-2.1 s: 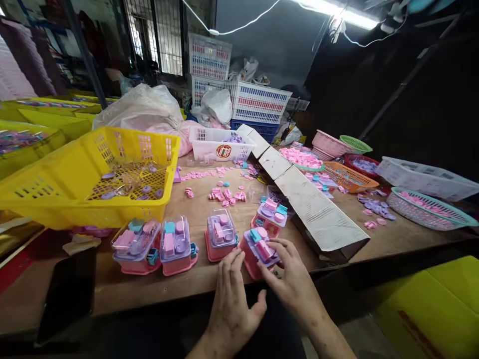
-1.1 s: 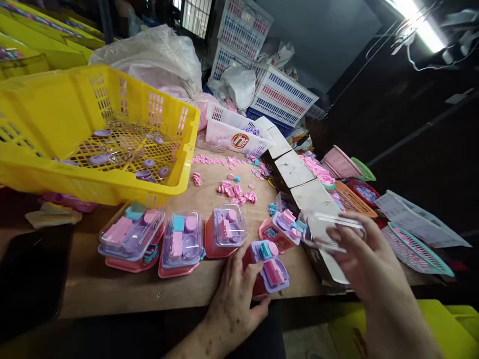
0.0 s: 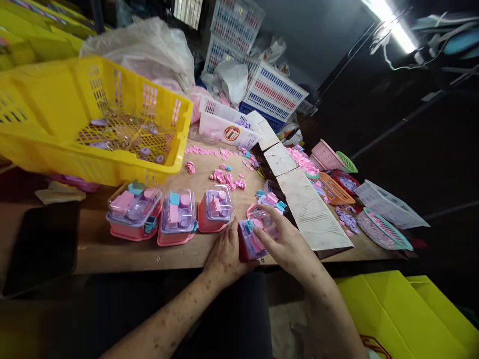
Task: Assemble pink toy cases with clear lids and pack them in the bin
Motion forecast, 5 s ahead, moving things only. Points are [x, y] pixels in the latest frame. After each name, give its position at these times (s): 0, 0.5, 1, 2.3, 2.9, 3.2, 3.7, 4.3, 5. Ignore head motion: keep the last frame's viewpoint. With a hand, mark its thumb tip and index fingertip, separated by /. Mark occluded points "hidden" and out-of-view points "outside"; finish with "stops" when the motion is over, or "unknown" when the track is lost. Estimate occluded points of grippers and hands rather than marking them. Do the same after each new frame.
clear plastic lid: [263, 235] [254, 234] [254, 234] [251, 236] [252, 236] [254, 237] stops

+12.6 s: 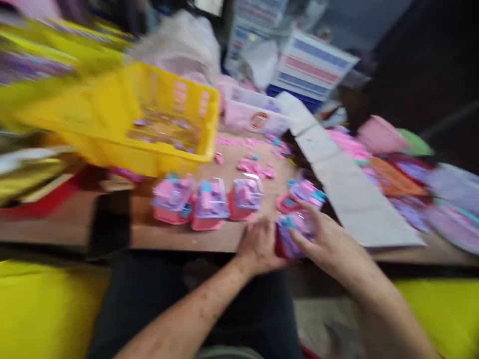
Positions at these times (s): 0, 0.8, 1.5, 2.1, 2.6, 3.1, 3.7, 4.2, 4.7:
pink toy case with purple top: [292, 236] [297, 241] [296, 240] [295, 239] [299, 241] [296, 242] [316, 250] [330, 294] outside
clear plastic lid: [299, 231] [303, 235] [301, 234] [300, 233] [313, 237] [303, 238] [336, 246] [353, 290] outside
left hand: [300, 260]/[285, 220] [305, 264]/[287, 220] [308, 265]/[288, 220] [297, 261]/[288, 221] [305, 270]/[289, 219] [306, 271]/[291, 221] [315, 285]/[304, 214] [340, 344]/[323, 259] outside/[373, 351]
right hand: [297, 230]/[299, 207] [294, 235]/[297, 213] [292, 232]/[298, 213] [289, 233]/[297, 214] [297, 211]/[295, 201] [275, 206]/[275, 205] [365, 245]/[352, 211] [389, 308]/[324, 253] outside/[332, 358]

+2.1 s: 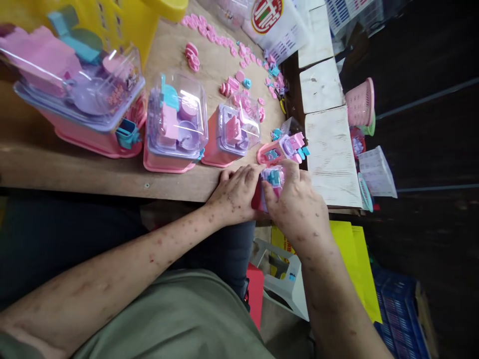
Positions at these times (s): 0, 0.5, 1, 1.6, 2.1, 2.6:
pink toy case with purple top: [268, 188] [271, 191] [270, 192] [308, 209] [315, 257] outside
clear plastic lid: [275, 183] [287, 188] [279, 189] [334, 208] [339, 255] outside
left hand: [263, 208]/[266, 169] [267, 217]/[268, 167] [268, 217]/[269, 170] [285, 238]/[322, 166] [299, 287]/[361, 242] outside
right hand: [265, 183]/[278, 163] [293, 160]/[286, 147] [262, 149]/[257, 148] [390, 216]/[369, 169] [372, 273]/[310, 212] [370, 326]/[294, 305]

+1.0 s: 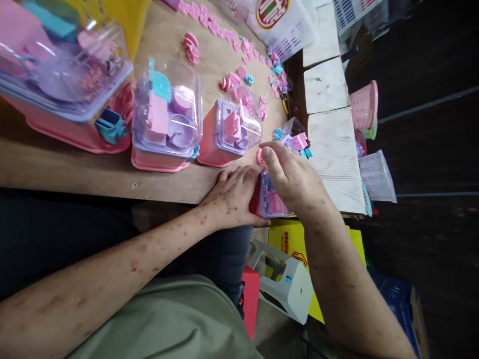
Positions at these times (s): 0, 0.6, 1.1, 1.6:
pink toy case with purple top: [269, 196] [311, 219] [318, 276] outside
clear plastic lid: [278, 193] [341, 220] [347, 274] outside
left hand: [266, 222]/[268, 172] [284, 248]/[330, 172] [298, 306]/[383, 272] unknown
right hand: [262, 150]/[256, 149] [410, 234]/[381, 176] [385, 298]/[312, 221] outside/[293, 329]

